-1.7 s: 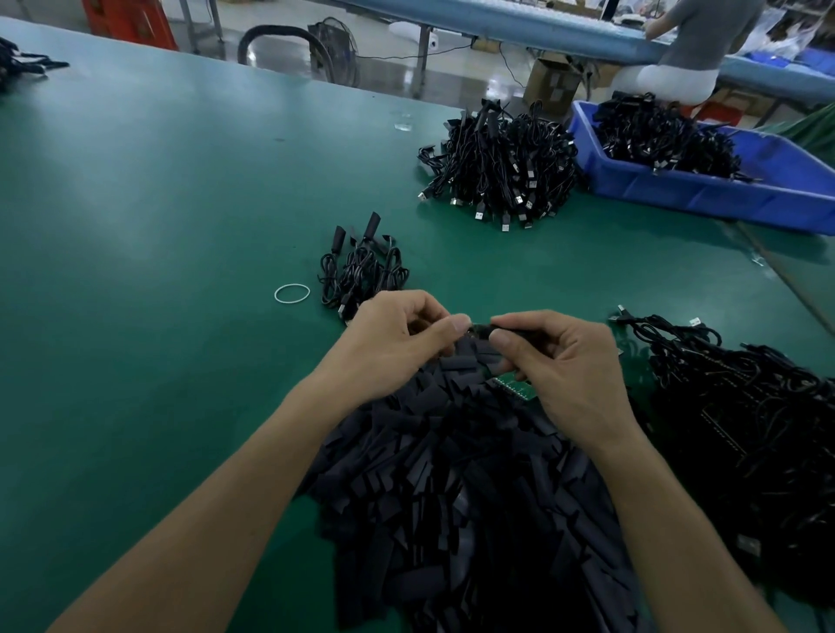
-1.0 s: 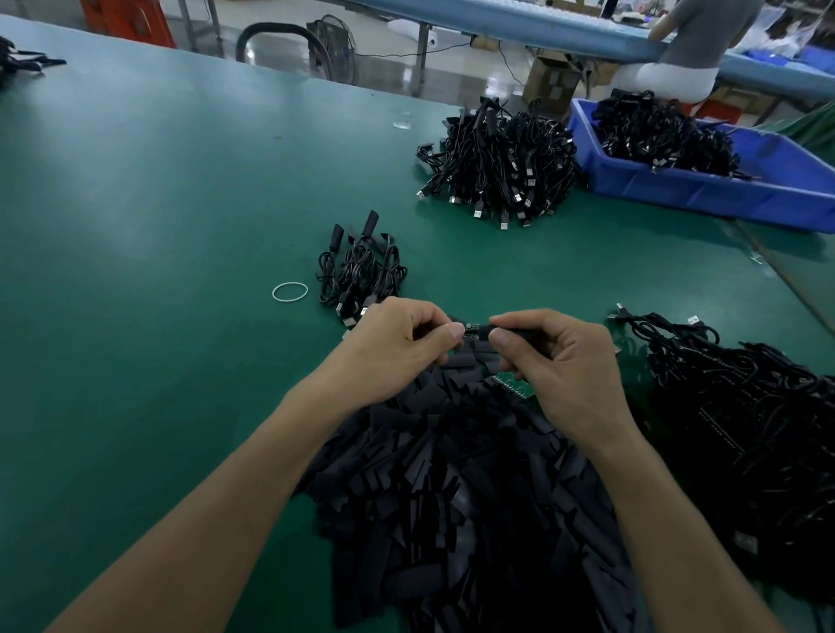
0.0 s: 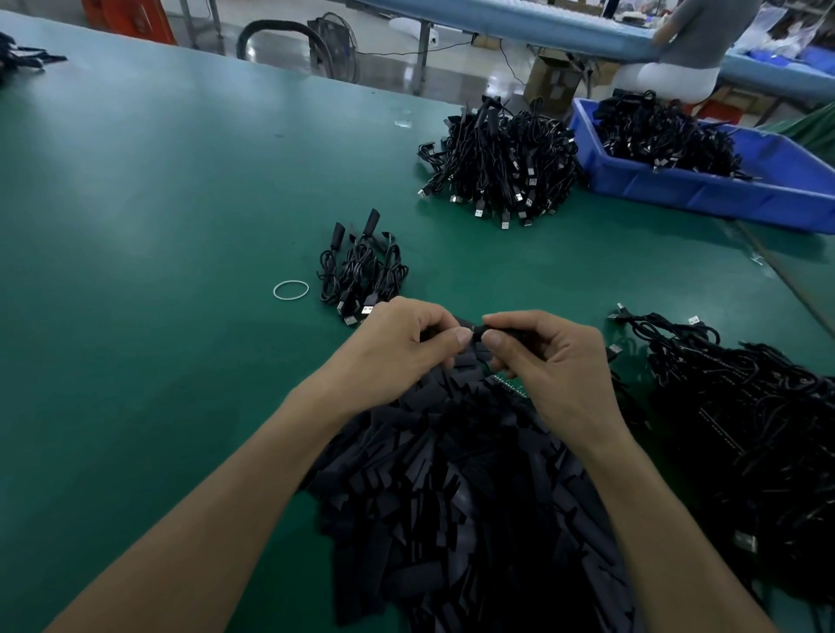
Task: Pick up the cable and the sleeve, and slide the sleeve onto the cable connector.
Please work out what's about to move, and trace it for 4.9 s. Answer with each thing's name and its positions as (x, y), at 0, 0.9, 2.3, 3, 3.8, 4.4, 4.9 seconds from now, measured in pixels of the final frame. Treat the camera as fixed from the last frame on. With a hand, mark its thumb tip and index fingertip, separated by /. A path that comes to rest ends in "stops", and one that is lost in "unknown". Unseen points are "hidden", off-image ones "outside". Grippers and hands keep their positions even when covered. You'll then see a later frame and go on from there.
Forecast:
coiled black USB cable: (465, 329) (459, 328) (396, 255) (375, 271) hidden hidden hidden
flat black sleeve: (501, 335) (490, 308) hidden hidden hidden hidden hidden
coiled black USB cable: hidden hidden (532, 361) (546, 352) (425, 241) (411, 281) (414, 298)
coiled black USB cable: hidden hidden hidden (564, 373) (627, 331) hidden hidden
coiled black USB cable: hidden hidden hidden (570, 378) (622, 339) hidden hidden
left hand: (463, 329)/(458, 354) (464, 323)/(466, 353) (404, 268)/(379, 237) (546, 336)/(542, 340) (410, 177)/(423, 195) (419, 282)/(422, 236) (425, 296)/(428, 282)
right hand: (483, 336)/(484, 315) (481, 319)/(511, 276) (531, 350)/(530, 345) (555, 330)/(549, 337) (676, 266)/(679, 272) (462, 370)/(464, 381) (494, 359)/(482, 339)

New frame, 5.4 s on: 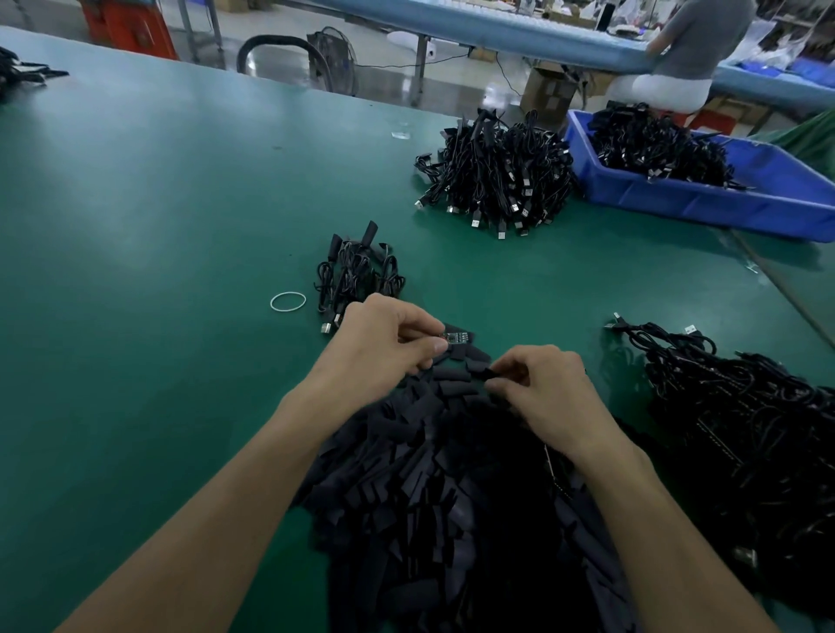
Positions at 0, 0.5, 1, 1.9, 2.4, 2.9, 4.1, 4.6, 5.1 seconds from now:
coiled black USB cable: (437, 339) (448, 340) (452, 341) (459, 344) (456, 351) (459, 350) (455, 349) (460, 355) (400, 277)
flat black sleeve: (493, 375) (507, 343) (510, 346) (508, 347) (501, 356) (502, 355) (488, 329) (508, 323) (442, 238)
left hand: (438, 342)/(439, 333) (443, 345)/(444, 338) (449, 344)/(450, 343) (455, 348)/(461, 348) (467, 355)/(451, 342) (461, 352)/(452, 361) (464, 348)/(466, 359) (482, 367)/(474, 355) (427, 274)/(421, 272)
right hand: (486, 382)/(486, 373) (498, 340)/(494, 327) (489, 347)/(493, 329) (485, 350)/(489, 325) (481, 361)/(478, 341) (481, 361)/(480, 341) (487, 334)/(507, 300) (501, 326)/(521, 304) (517, 359)/(521, 342)

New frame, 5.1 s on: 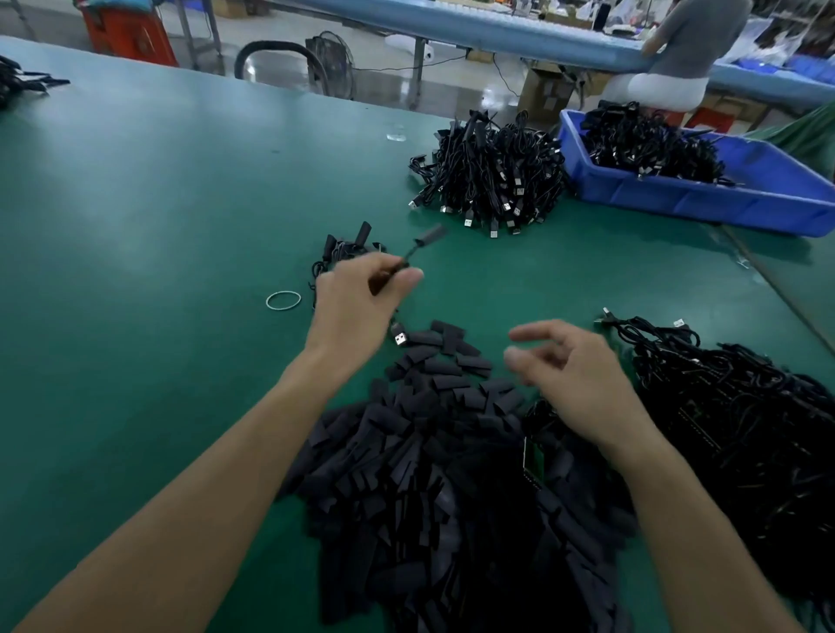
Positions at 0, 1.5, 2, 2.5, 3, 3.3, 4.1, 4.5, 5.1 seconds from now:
coiled black USB cable: (389, 274) (358, 278) hidden hidden hidden hidden hidden hidden hidden
coiled black USB cable: (538, 450) (507, 365) (504, 365) (496, 348) (394, 284) (407, 282) (427, 311) (445, 322) (454, 326)
flat black sleeve: hidden hidden hidden hidden hidden hidden (470, 356) (508, 333) (512, 337)
coiled black USB cable: (541, 450) (524, 371) (521, 374) (534, 364) (553, 370) (528, 457) stops
left hand: (415, 271)/(410, 269) (503, 357)/(501, 348) (510, 368)/(500, 355) (489, 307)/(482, 300) (392, 235)/(412, 229) (413, 275)/(430, 244) (441, 317)/(438, 302) (454, 330)/(449, 322) (460, 330)/(459, 331)
right hand: (503, 352)/(507, 336) (507, 337)/(523, 333) (516, 343)/(516, 346) (563, 303)/(567, 309) (581, 282)/(600, 277) (456, 397)/(472, 408) (471, 362)/(474, 360) (494, 330)/(481, 311) (489, 333)/(484, 317)

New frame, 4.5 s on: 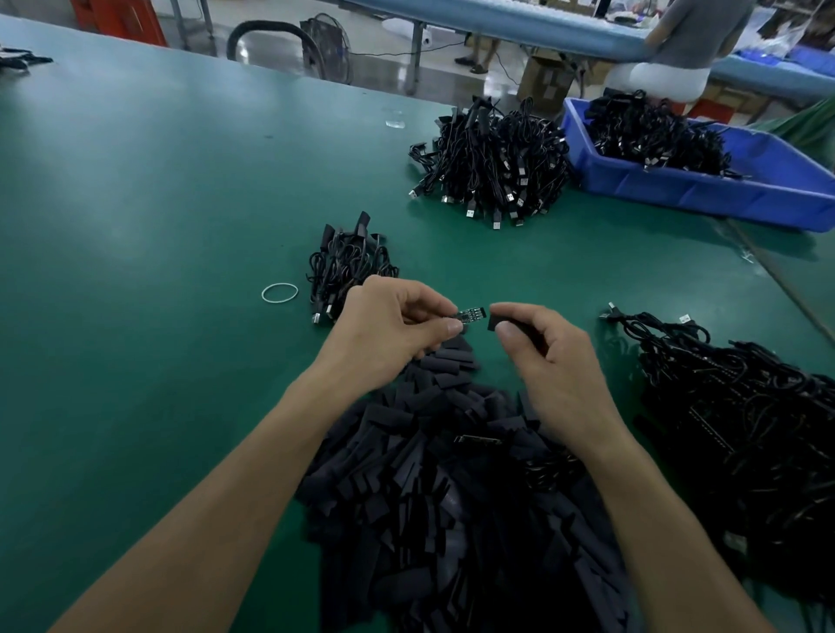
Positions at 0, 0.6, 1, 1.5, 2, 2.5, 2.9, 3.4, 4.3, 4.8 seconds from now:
coiled black USB cable: (450, 317) (460, 322) (459, 328) (460, 339) (461, 334) (462, 340) (463, 341) (463, 340) (462, 340) (363, 285)
flat black sleeve: (515, 329) (520, 334) (515, 334) (506, 337) (510, 337) (506, 345) (508, 345) (507, 339) (509, 314) (382, 209)
left hand: (459, 326)/(455, 317) (465, 326)/(465, 327) (465, 332)/(466, 330) (472, 351)/(460, 333) (464, 334)/(460, 345) (466, 342)/(463, 340) (468, 348)/(463, 343) (469, 348)/(470, 332) (480, 351)/(471, 339) (379, 224)/(383, 261)
right hand: (501, 326)/(487, 306) (496, 329)/(491, 312) (487, 338)/(487, 309) (484, 350)/(485, 321) (487, 346)/(490, 321) (485, 350)/(486, 328) (486, 344)/(488, 334) (481, 345)/(491, 312) (513, 315)/(528, 300) (462, 453)/(457, 435)

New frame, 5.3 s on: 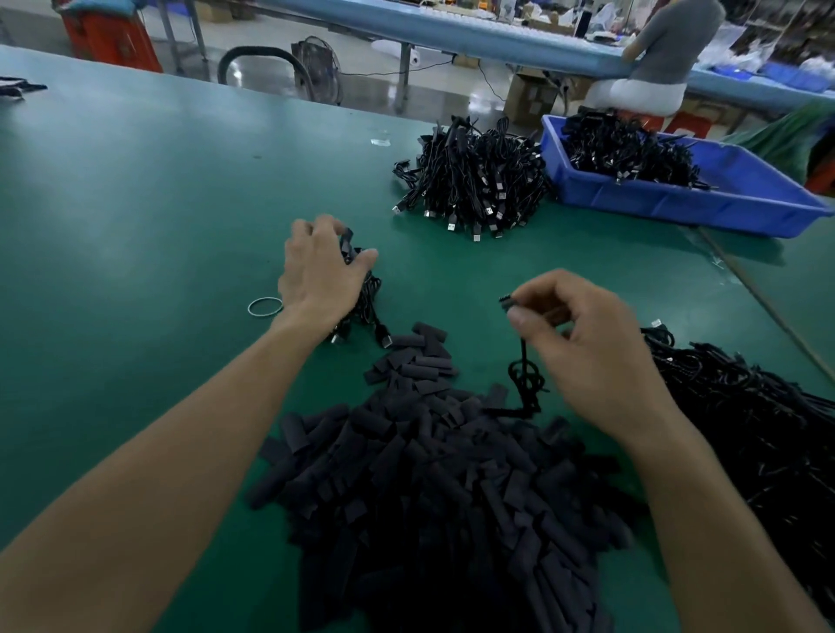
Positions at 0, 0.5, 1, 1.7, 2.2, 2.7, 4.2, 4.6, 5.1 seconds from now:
coiled black USB cable: (355, 281) (328, 282) hidden hidden hidden hidden hidden hidden hidden
coiled black USB cable: (524, 376) (434, 294) (414, 319) (424, 334) (424, 332) (426, 334) (407, 337) stops
flat black sleeve: hidden hidden hidden (473, 348) (493, 338) (492, 339) (482, 346) (478, 351) (464, 322)
left hand: (372, 247)/(345, 238) (444, 282)/(450, 300) (425, 306)/(416, 331) (422, 326)/(438, 330) (430, 326)/(444, 327) (433, 327)/(447, 330) (439, 337)/(432, 357) (437, 347)/(435, 364) (435, 335)/(438, 352)
right hand: (506, 310)/(507, 311) (481, 308)/(483, 308) (491, 395)/(477, 373) (485, 344)/(466, 335) (480, 335)/(480, 325) (472, 333)/(477, 319) (460, 346)/(458, 327) (457, 351)/(454, 332) (466, 324)/(485, 296)

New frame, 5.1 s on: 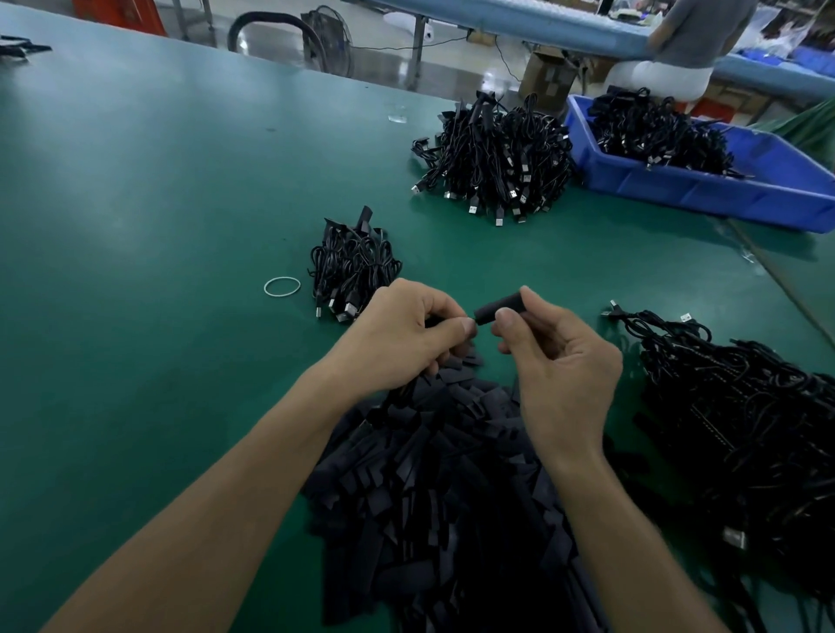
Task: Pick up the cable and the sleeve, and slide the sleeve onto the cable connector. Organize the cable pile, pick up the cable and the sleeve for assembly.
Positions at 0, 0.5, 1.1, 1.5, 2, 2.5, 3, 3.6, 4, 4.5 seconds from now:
coiled black USB cable: (441, 324) (448, 318) (390, 219) (379, 242) (363, 261) hidden hidden hidden hidden hidden
flat black sleeve: (500, 308) (508, 290) (399, 184) hidden hidden hidden hidden hidden hidden hidden
circuit board strip with black cables: hidden hidden hidden hidden hidden hidden (632, 354) (624, 361) (637, 340) (717, 211)
circuit board strip with black cables: hidden hidden hidden hidden hidden (685, 315) (699, 363) (732, 362) (800, 288) (753, 317)
left hand: (465, 321)/(469, 339) (490, 328)/(487, 321) (406, 237)/(388, 217) (403, 251)/(370, 219) (456, 315)/(461, 319) (566, 342)/(564, 321) (620, 352)/(603, 351) (597, 356)/(569, 371) (604, 339)/(584, 366) (668, 206)/(661, 250)
right hand: (502, 310)/(524, 281) (505, 288)/(525, 266) (498, 318)/(506, 298) (530, 336)/(521, 323) (741, 360)/(721, 356) (703, 268)/(702, 264) (660, 384)/(692, 346) (735, 332)/(722, 324) outside (798, 258)/(792, 241)

